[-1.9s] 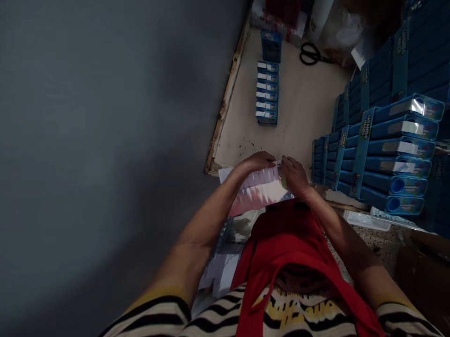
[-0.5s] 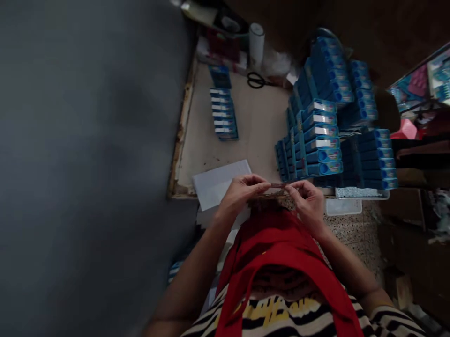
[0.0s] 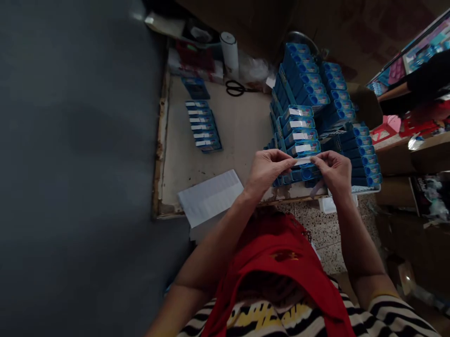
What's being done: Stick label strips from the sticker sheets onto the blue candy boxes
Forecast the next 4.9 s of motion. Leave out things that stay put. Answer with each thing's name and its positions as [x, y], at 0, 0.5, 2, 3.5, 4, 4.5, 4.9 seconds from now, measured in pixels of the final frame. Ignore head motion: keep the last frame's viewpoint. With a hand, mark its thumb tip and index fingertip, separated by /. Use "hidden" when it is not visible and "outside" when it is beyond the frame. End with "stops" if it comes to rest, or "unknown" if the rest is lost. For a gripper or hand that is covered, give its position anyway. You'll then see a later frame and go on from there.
bundle of blue candy boxes: [299, 142] [299, 142] [299, 142] [186, 107] stops
label strip: [303, 161] [303, 162] [303, 160] [183, 120] stops
label strip: hidden hidden [304, 174] [183, 128] [187, 129] stops
left hand: [298, 159]/[293, 162] [300, 161]/[285, 158] [305, 175]/[292, 179] [172, 101]/[177, 95] [184, 193]/[177, 191] [196, 207]/[185, 207] [197, 207]/[191, 201]
right hand: [310, 155]/[313, 162] [309, 159]/[319, 158] [310, 165]/[325, 160] [186, 100]/[197, 93] [239, 173]/[241, 176] [238, 185]/[243, 179] [239, 186]/[233, 179]

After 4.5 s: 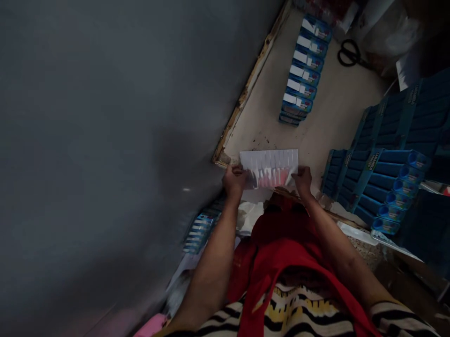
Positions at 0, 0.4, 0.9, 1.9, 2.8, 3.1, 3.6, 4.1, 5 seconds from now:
white sticker sheet: [269, 169] [272, 173] [274, 177] [271, 183] [287, 175] [293, 175] [290, 177] [292, 177] [279, 163]
label strip: hidden hidden hidden hidden hidden hidden hidden [263, 167] [367, 206]
left hand: [249, 172]/[240, 166] [254, 178]/[249, 166] [261, 184]/[258, 174] [263, 165]/[261, 163] [267, 154]/[265, 161] [265, 151]/[265, 159] [263, 154]/[262, 159] [263, 156]/[261, 160] [366, 197]/[344, 193]
right hand: [292, 174]/[299, 170] [296, 179]/[293, 166] [296, 182]/[296, 169] [290, 166]/[288, 169] [305, 148]/[308, 139] [265, 157]/[261, 152] [267, 167]/[257, 154] [266, 168]/[263, 167] [381, 212]/[374, 215]

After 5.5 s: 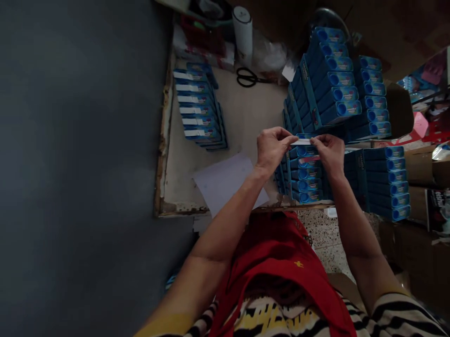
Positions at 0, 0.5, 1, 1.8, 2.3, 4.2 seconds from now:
white sticker sheet: [227, 184] [227, 184] [227, 184] [227, 184] [227, 184] [240, 200]
label strip: [309, 160] [308, 157] [313, 153] [303, 149] stops
left hand: [297, 137]/[293, 138] [296, 135]/[291, 138] [296, 136]/[284, 139] [299, 147]/[290, 157] [295, 147]/[288, 157] [206, 180]/[212, 188]
right hand: [310, 139]/[311, 142] [307, 135]/[308, 140] [310, 133]/[319, 134] [310, 143]/[321, 137] [305, 145]/[317, 140] [219, 178]/[211, 172]

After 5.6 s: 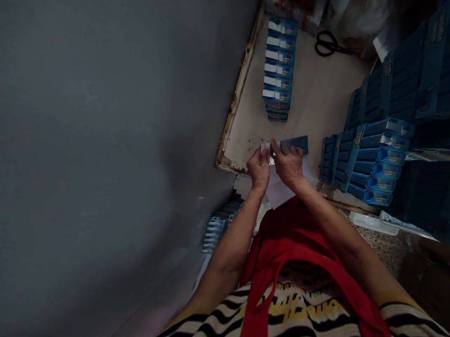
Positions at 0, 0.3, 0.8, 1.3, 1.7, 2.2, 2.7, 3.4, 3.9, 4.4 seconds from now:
white sticker sheet: [286, 170] [284, 165] [279, 157] [278, 151] stops
label strip: hidden [273, 155] [293, 165] [351, 181] [381, 156] [378, 156] [383, 156] stops
label strip: hidden hidden hidden hidden hidden hidden hidden [388, 177] [375, 177] [367, 169]
left hand: [266, 146]/[268, 155] [262, 143]/[265, 153] [265, 141]/[262, 141] [345, 173]/[333, 176] [374, 150]/[367, 155] [375, 150]/[366, 155] [382, 163]/[365, 154] [402, 180]/[393, 178] [382, 179]/[369, 184] [369, 167]/[362, 172]
right hand: [274, 154]/[271, 142] [275, 162]/[274, 160] [298, 170]/[304, 173] [366, 188]/[363, 191] [392, 156]/[389, 160] [387, 155]/[386, 160] [443, 143]/[423, 160] [438, 160]/[415, 172] [408, 178]/[418, 175] [394, 166]/[407, 169]

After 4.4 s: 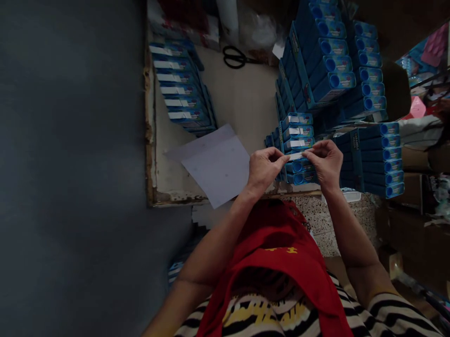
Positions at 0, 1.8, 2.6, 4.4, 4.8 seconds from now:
white sticker sheet: [214, 165] [214, 165] [225, 183] [206, 177] [192, 175]
shiny label strips: hidden hidden hidden [226, 179] [242, 182]
left hand: [289, 155]/[285, 162] [297, 154]/[287, 159] [210, 183]/[215, 187] [189, 160]/[176, 156] [233, 181]/[237, 173]
right hand: [303, 149]/[315, 148] [304, 152]/[317, 148] [230, 168]/[217, 150] [227, 181]/[233, 183] [246, 186]/[254, 186]

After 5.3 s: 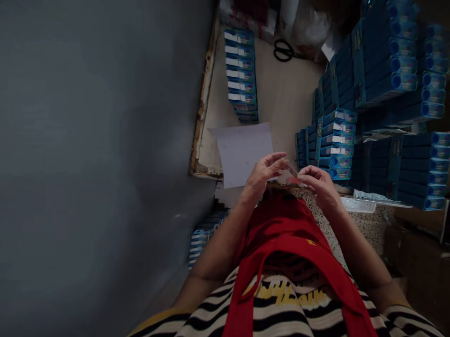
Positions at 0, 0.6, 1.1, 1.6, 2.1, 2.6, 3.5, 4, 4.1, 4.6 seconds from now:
shiny label strips: [292, 173] [285, 179] [276, 180] [279, 185] [279, 186] [260, 172] [254, 176] [256, 180] [256, 182] [240, 159]
left hand: [288, 159]/[287, 158] [283, 168]/[280, 172] [266, 170]/[262, 174] [268, 174]/[265, 177] [268, 175]/[265, 178] [246, 169]/[243, 175] [252, 172]/[246, 173] [253, 174]/[252, 173] [250, 173]/[249, 173] [235, 156]/[224, 159]
right hand: [296, 176]/[301, 178] [287, 186]/[287, 171] [282, 191]/[288, 175] [285, 199]/[284, 180] [286, 198]/[285, 177] [271, 169]/[275, 161] [251, 184]/[261, 180] [254, 195]/[264, 189] [256, 200]/[265, 193] [268, 172]/[275, 141]

